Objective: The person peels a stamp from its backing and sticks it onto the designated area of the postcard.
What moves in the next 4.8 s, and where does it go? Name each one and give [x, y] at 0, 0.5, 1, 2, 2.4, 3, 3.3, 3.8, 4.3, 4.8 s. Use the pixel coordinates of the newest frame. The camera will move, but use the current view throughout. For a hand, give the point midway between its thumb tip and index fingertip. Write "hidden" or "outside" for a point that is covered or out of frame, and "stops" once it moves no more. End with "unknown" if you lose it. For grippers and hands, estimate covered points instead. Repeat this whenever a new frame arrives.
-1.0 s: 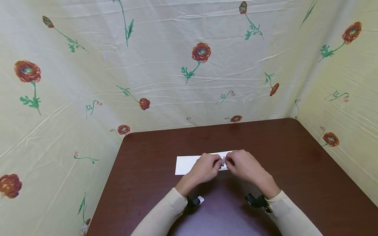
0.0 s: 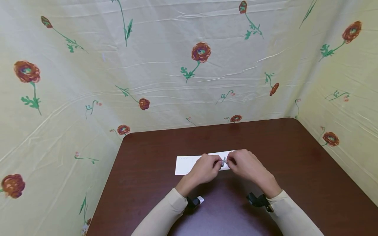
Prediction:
small white stamp backing paper: [226, 162] [227, 163] [228, 162] [234, 163] [233, 167] [230, 178] [229, 182] [228, 188] stops
right hand: [222, 162] [223, 162] [226, 162] [231, 161] [231, 166] [229, 176] [228, 180] [226, 183] [224, 176] [222, 168]

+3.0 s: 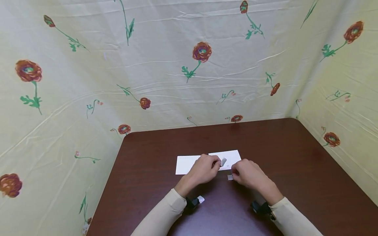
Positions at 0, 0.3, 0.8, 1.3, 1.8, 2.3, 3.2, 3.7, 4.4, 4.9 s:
blue stamp: [223, 162] [223, 162] [224, 163] [224, 163] [223, 164] [223, 164] [226, 166] [227, 164] [229, 157] [231, 149]
small white stamp backing paper: [230, 178] [229, 182] [229, 187] stops
left hand: [215, 163] [215, 164] [215, 164] [215, 165] [215, 165] [217, 165] [215, 164] [216, 163] [218, 156] [221, 148]
right hand: [229, 175] [228, 180] [227, 183] [225, 176] [222, 167] stops

